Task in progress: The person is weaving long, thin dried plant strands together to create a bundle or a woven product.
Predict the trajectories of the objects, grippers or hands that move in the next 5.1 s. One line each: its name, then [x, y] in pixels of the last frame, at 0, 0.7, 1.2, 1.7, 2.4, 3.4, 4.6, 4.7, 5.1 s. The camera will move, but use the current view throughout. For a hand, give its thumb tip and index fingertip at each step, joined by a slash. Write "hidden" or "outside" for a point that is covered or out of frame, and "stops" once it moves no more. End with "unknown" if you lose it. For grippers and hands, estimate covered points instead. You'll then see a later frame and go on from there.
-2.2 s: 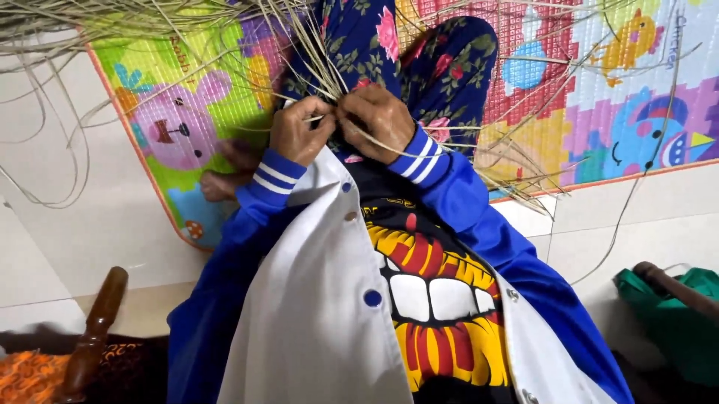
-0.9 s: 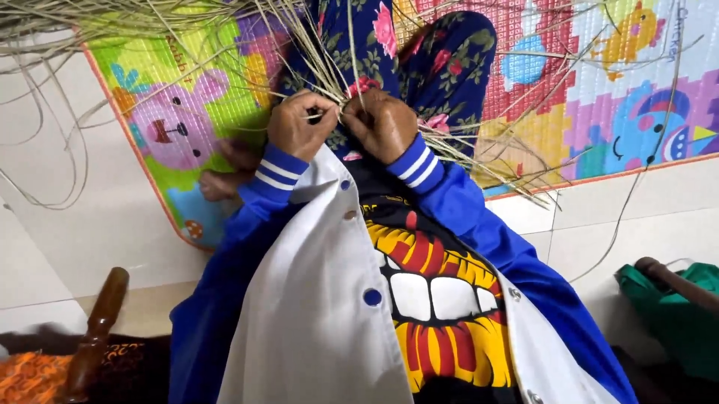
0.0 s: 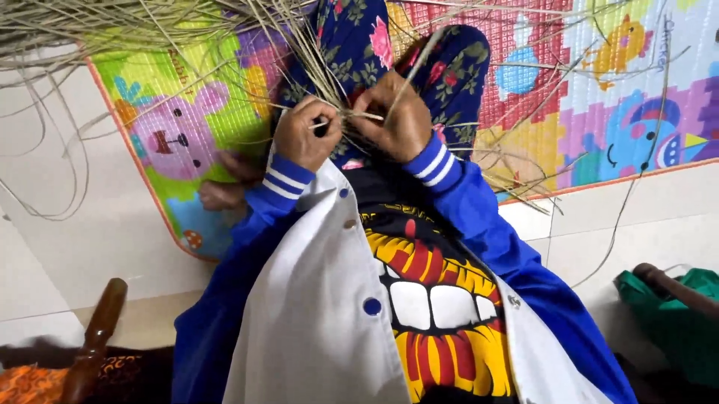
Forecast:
left hand: [335, 124]/[333, 124] [333, 120]/[332, 121] [336, 116]/[334, 116] [336, 120]/[333, 118] [340, 114]/[339, 116] [338, 111]/[334, 120] [329, 108]/[322, 112] [333, 108]/[323, 116] [341, 111]/[330, 117]
right hand: [356, 119]/[363, 115] [349, 106]/[353, 98] [352, 101]/[355, 94] [346, 108]/[350, 99] [349, 124]/[351, 116] [348, 121]/[347, 107] [563, 150]/[586, 138] [574, 151]/[651, 119] [363, 134]/[372, 106]

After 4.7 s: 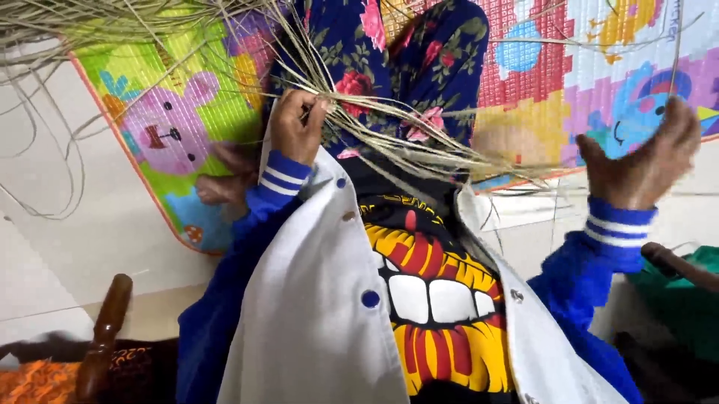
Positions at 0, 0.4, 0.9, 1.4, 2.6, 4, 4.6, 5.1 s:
left hand: [325, 101]/[316, 110] [334, 104]/[323, 111] [316, 91]/[312, 104] [299, 80]/[307, 110] [316, 103]/[311, 96] [316, 101]/[321, 110] [314, 98]/[321, 106] [321, 96]/[324, 103]
right hand: [582, 135]/[665, 97] [356, 128]/[363, 98] [329, 130]/[337, 102] [326, 129]/[336, 105] [318, 114]/[323, 105] [334, 131]/[332, 116] [333, 138]/[324, 122] [336, 140]/[329, 106]

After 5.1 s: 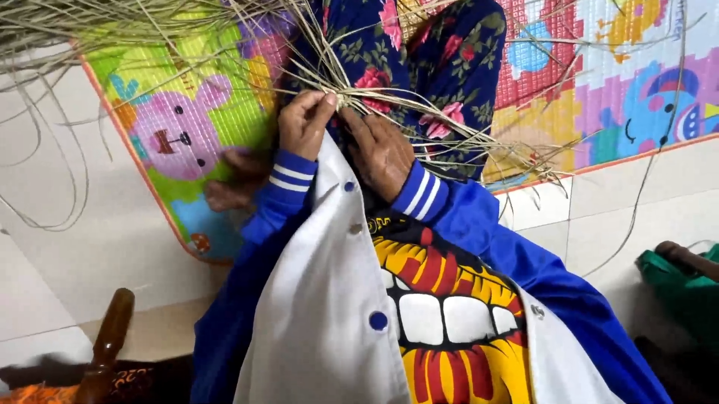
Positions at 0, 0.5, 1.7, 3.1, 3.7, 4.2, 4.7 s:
bundle of partly woven dried strands: [342, 97] [342, 95] [342, 94] [341, 97] [339, 107] [337, 115] [343, 111]
left hand: [334, 98]/[337, 105] [335, 98]/[338, 106] [335, 97]/[338, 110] [332, 96]/[332, 112] [335, 113]/[333, 115] [340, 123]/[331, 124] [338, 114]/[332, 125]
right hand: [350, 141]/[344, 107] [352, 138]/[342, 103] [354, 136]/[349, 93] [363, 102]/[368, 99] [352, 113]/[353, 105] [323, 89]/[323, 84] outside

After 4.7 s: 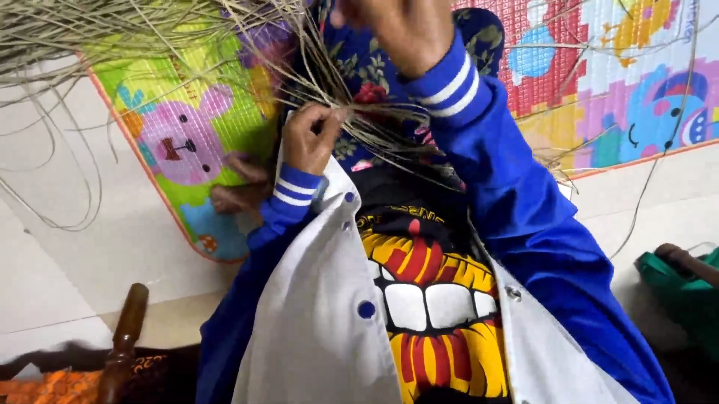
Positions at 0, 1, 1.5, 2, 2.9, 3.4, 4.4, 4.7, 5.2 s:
bundle of partly woven dried strands: [346, 111] [345, 110] [338, 124] [342, 125] [349, 116] [361, 117] [360, 96] [359, 96] [377, 107]
single thin dried plant strand: hidden hidden hidden hidden hidden hidden outside outside [461, 57]
left hand: [341, 114]/[335, 124] [332, 105]/[330, 116] [333, 120]/[328, 124] [332, 124]/[328, 129] [337, 122]/[334, 122] [352, 119]/[347, 121] [354, 99]/[348, 107] [357, 104]/[348, 102] [359, 85]/[373, 78]
right hand: outside [361, 145]/[364, 132] [422, 184]/[423, 179] [534, 87]/[546, 78] outside outside outside outside [400, 102]/[398, 100]

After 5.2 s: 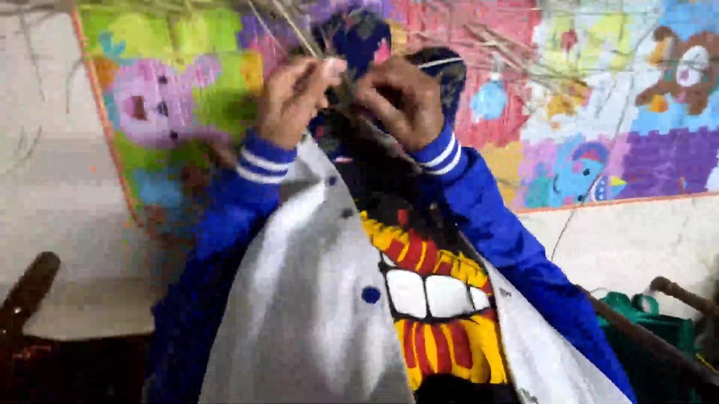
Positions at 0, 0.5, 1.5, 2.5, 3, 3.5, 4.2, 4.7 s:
bundle of partly woven dried strands: [339, 95] [345, 112] [334, 110] [333, 105] [331, 107] [327, 73] [339, 123] [330, 129]
single thin dried plant strand: [425, 64] [355, 96] [402, 75] [398, 72] [395, 70] [366, 69] [333, 68] [329, 82]
left hand: [325, 69]/[339, 67] [239, 75]/[236, 95] [321, 115]/[317, 113] [325, 111]/[323, 112] [322, 116]/[321, 116] [324, 99]/[319, 96] [331, 102]/[334, 114] [327, 137]/[325, 130]
right hand: [363, 94]/[361, 92] [382, 99]/[387, 98] [345, 112]/[350, 113] [340, 108]/[347, 107] [339, 110]/[344, 108] [334, 89]/[335, 76] [341, 134]/[344, 117] [345, 130]/[333, 121]

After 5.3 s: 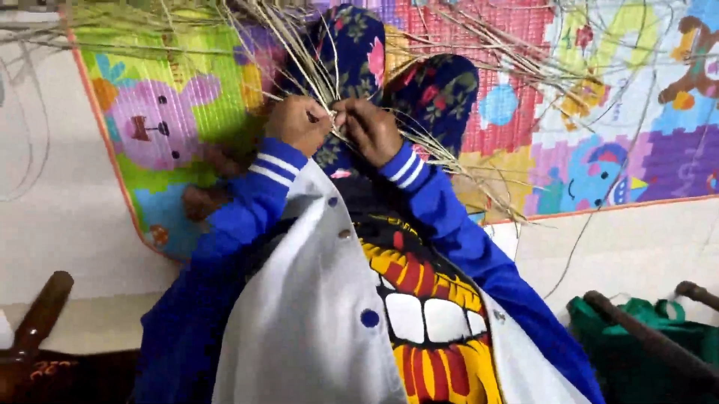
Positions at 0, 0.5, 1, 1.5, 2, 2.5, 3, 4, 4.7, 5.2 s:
bundle of partly woven dried strands: [335, 117] [327, 110] [332, 115] [336, 113] [340, 111] [334, 112] [331, 108] [333, 115] [336, 103] [338, 97]
single thin dried plant strand: [336, 70] [330, 62] [352, 63] [412, 83] hidden hidden hidden hidden hidden hidden
left hand: [329, 123]/[325, 118] [324, 127]/[321, 121] [327, 123]/[329, 118] [327, 120]/[326, 115] [329, 125]/[327, 120] [330, 124]/[329, 120] [335, 128]/[330, 125] [328, 125]/[324, 121] [325, 109]/[321, 111] [329, 106]/[324, 103]
right hand: [348, 117]/[336, 106] [330, 114]/[325, 99] [334, 130]/[335, 127] [366, 118]/[369, 110] [341, 133]/[353, 128] [335, 134]/[337, 132] [334, 122]/[342, 114] [332, 134]/[334, 131] [517, 129]/[587, 81] [329, 122]/[334, 115]

